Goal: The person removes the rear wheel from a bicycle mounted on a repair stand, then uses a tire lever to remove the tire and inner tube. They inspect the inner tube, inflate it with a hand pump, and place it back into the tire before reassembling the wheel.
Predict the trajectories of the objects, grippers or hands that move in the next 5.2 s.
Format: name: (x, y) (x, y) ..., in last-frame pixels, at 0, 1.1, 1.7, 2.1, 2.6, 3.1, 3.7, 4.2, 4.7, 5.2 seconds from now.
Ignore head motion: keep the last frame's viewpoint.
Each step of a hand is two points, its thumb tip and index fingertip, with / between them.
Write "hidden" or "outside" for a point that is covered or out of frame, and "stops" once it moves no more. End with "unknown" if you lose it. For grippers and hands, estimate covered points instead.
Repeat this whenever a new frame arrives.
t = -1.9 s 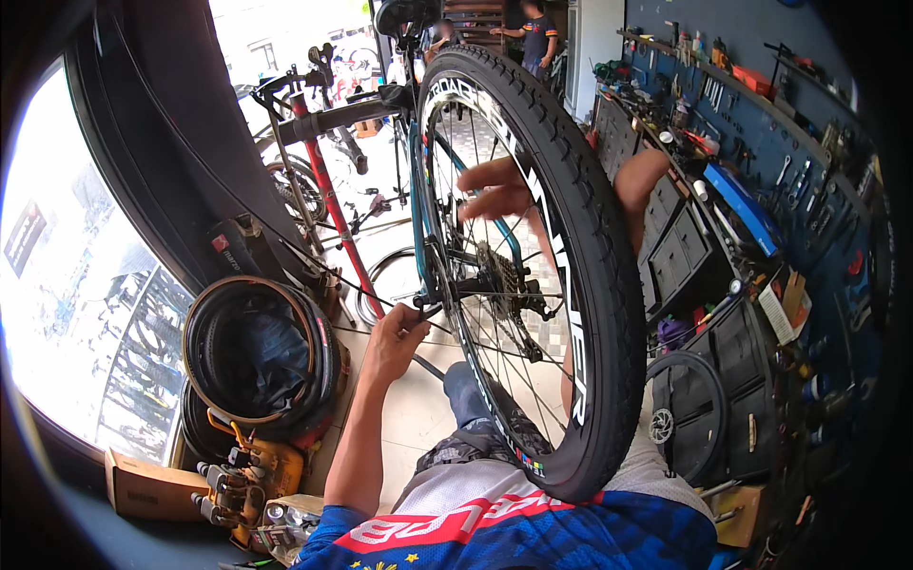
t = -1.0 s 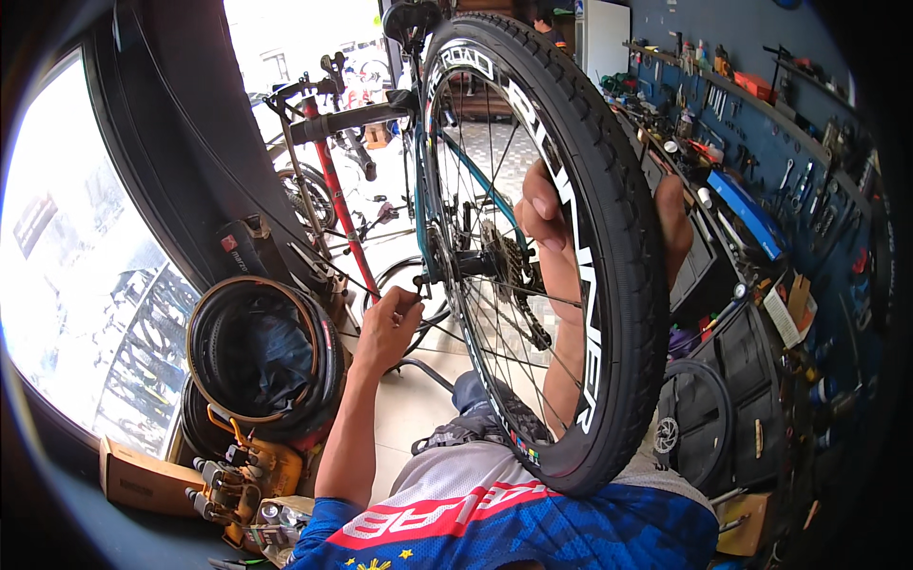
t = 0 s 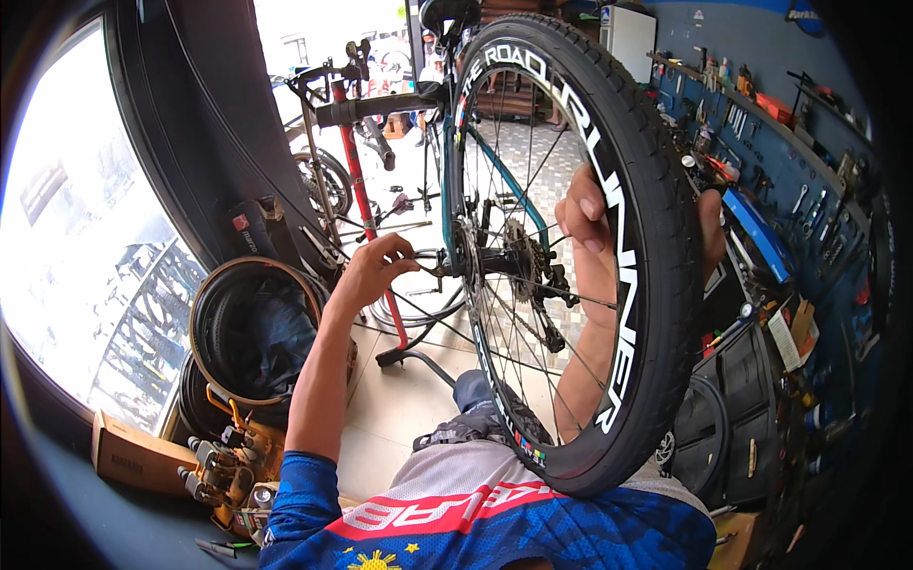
black Road Runner bicycle wheel: (564, 262) (555, 264) (555, 264) (538, 261) (528, 265) (535, 271) (525, 271) (512, 276) (504, 286) (466, 289)
black axle lever: (425, 262) (430, 274) (430, 269) (420, 266) (440, 301) stops
left hand: (414, 265)/(409, 257) (415, 266)/(425, 287) (421, 259)/(410, 277) (414, 256)/(398, 273) (405, 189)/(432, 212) (444, 219)/(449, 238) (437, 218)/(446, 237) (423, 195)/(443, 245) (411, 301)/(432, 316) (474, 384)/(485, 390)
right hand: (721, 196)/(633, 153) (723, 210)/(616, 158) (712, 196)/(603, 146) (660, 169)/(562, 125) (666, 169)/(544, 124) (669, 168)/(578, 106) (655, 158)/(554, 121) (612, 140)/(530, 114) (557, 139)/(510, 127) (591, 230)/(534, 211)

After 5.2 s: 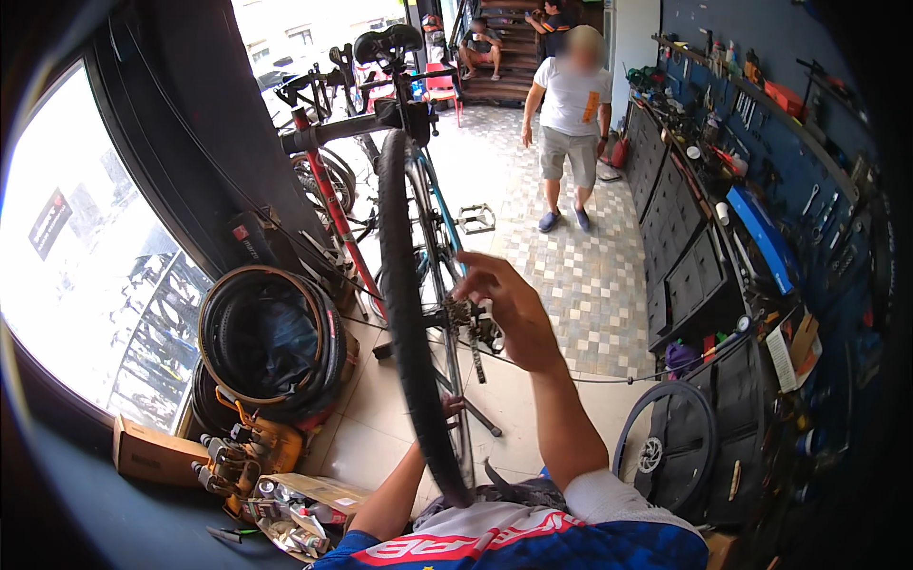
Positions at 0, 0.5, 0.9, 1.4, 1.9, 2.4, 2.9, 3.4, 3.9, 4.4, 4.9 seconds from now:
black Road Runner bicycle wheel: (425, 313) (384, 323) (463, 312) (397, 325) (413, 281) stops
bicycle crank with silver pedals: (445, 245) (445, 245) (445, 245) (445, 245) (445, 245) (445, 245) (445, 245) (427, 256) (446, 274) (441, 251) (437, 246)
left hand: (443, 396)/(459, 398) (426, 414)/(444, 413) (342, 404)/(359, 385) (345, 460)/(350, 451) (438, 532)/(434, 540) (361, 495)/(361, 500) (404, 422)/(401, 423) (409, 299)/(405, 280) (410, 314)/(415, 303) (408, 302)/(409, 300) (392, 311)/(393, 312)
right hand: (500, 293)/(460, 258) (597, 478)/(603, 464) (589, 454)/(590, 441) (593, 457)/(596, 448) (577, 471)/(582, 468) (524, 498)/(531, 498) (500, 519)/(501, 523) (454, 522)/(450, 526) (369, 452)/(370, 452) (381, 452)/(380, 453) (394, 448)/(394, 449)

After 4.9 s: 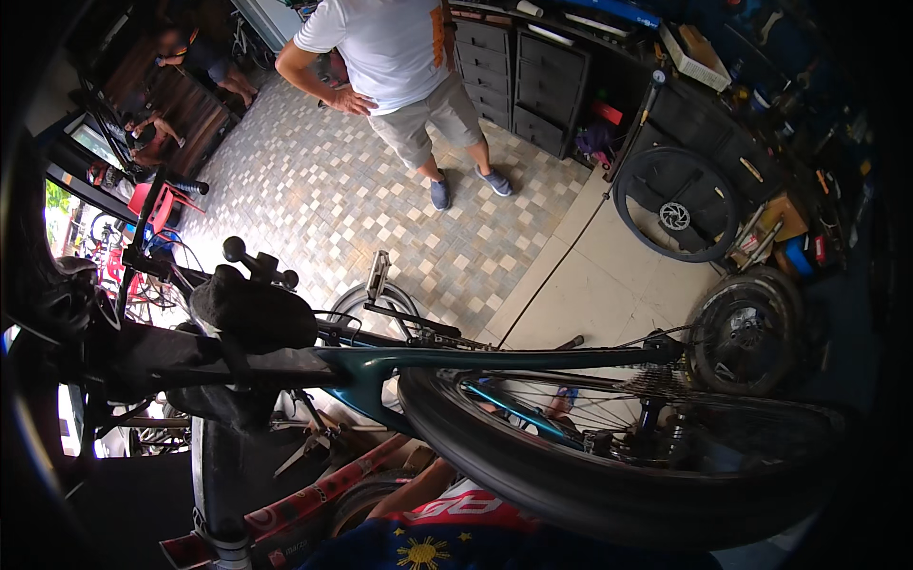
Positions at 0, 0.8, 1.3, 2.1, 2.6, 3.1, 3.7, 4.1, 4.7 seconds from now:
bicycle crank with silver pedals: (435, 349) (440, 387) (444, 361) (443, 359) (499, 426) (400, 359) (432, 359) stops
left hand: (474, 428)/(469, 426) (392, 426)/(384, 432) (361, 387)/(352, 379) (480, 414)/(471, 400) (485, 458)/(462, 429) (367, 391)/(334, 372) (536, 484)/(527, 470) (512, 510)/(505, 503) (515, 514)/(508, 510)
right hand: (600, 451)/(598, 450) (611, 447)/(609, 447) (608, 450)/(606, 450) (607, 454)/(605, 453) (634, 420)/(631, 420) (648, 424)/(646, 423) (611, 495)/(612, 495) (608, 511)/(609, 512) (612, 498)/(613, 495)

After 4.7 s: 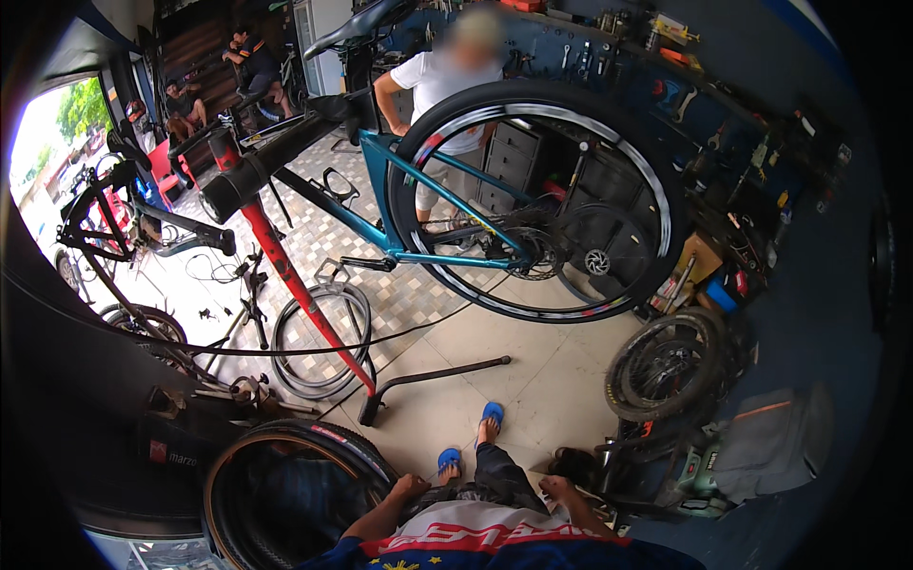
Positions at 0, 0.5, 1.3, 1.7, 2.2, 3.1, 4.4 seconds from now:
left hand: (429, 481)/(422, 482) (425, 465)/(415, 463) (543, 383)/(529, 386) (530, 405)/(517, 414) (573, 398)/(567, 408) (597, 311)/(594, 319) (576, 264)/(575, 273)
right hand: (537, 483)/(538, 486) (549, 492)/(546, 496) (604, 443)/(601, 447) (625, 367)/(623, 371) (625, 326)/(625, 328) (622, 201)/(617, 198) (625, 155)/(624, 152)

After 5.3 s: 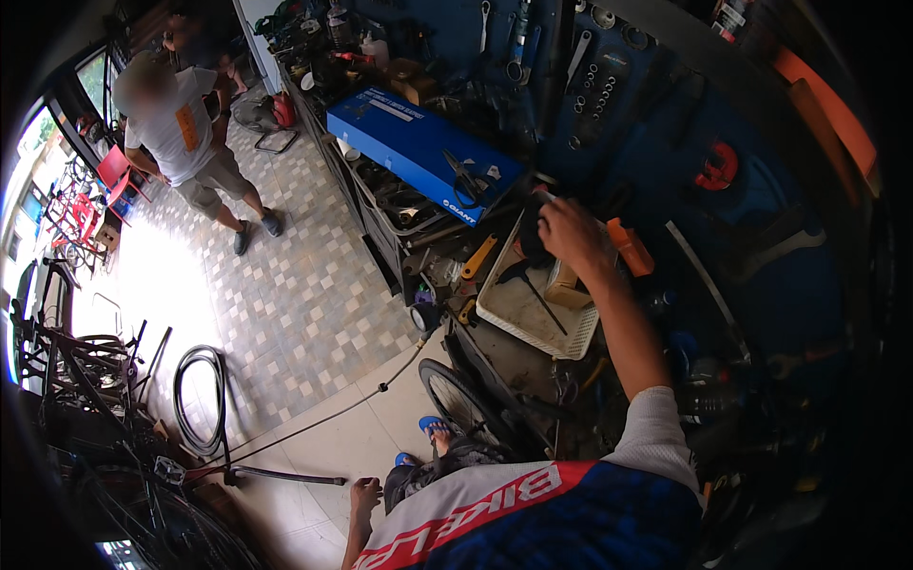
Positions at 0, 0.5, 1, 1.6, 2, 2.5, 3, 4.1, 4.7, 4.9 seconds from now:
orange inner tube box: hidden hidden (421, 392) outside outside outside outside outside outside outside
small brown cardboard box: (568, 282) (574, 274) (580, 267) stops
left hand: (377, 479)/(378, 480) (385, 493)/(388, 494) (367, 464)/(350, 444) outside outside outside outside outside outside outside
right hand: (543, 228)/(547, 217) (546, 220)/(543, 217) (448, 348)/(439, 347) outside outside outside outside outside outside outside

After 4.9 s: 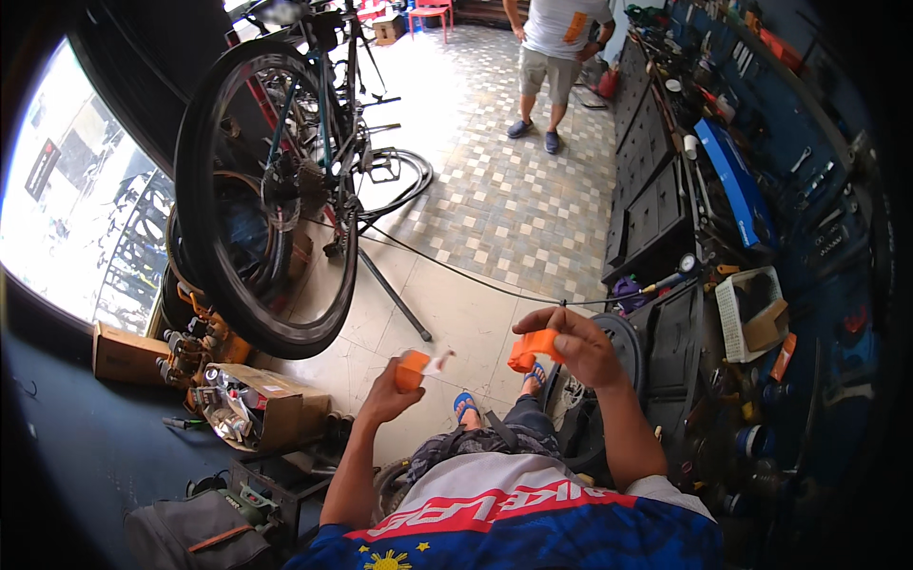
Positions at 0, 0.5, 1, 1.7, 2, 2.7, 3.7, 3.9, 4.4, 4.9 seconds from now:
orange inner tube box: (414, 370) (500, 362) (532, 337) (635, 308) (775, 286) (761, 294) stops
orange cardboard strip: (534, 348) (541, 306) (582, 337) (670, 307) (608, 309) (483, 330) (511, 332) (516, 332) (487, 355) (489, 370)
left hand: (420, 392)/(410, 362) (494, 395)/(508, 347) (523, 352)/(537, 333) (645, 330)/(635, 322) (618, 312)/(611, 309) (484, 334)/(470, 325) (216, 95)/(187, 105) (178, 189)/(149, 181) (292, 362)/(273, 351) (299, 304)/(305, 308)
right hand: (557, 341)/(551, 343) (558, 285)/(539, 296) (606, 301)/(591, 311) (655, 312)/(649, 296) (777, 295)/(782, 292) (490, 333)/(483, 323) (520, 326)/(518, 322) (512, 330)/(512, 325) (492, 349)/(494, 340) (521, 365)/(523, 356)

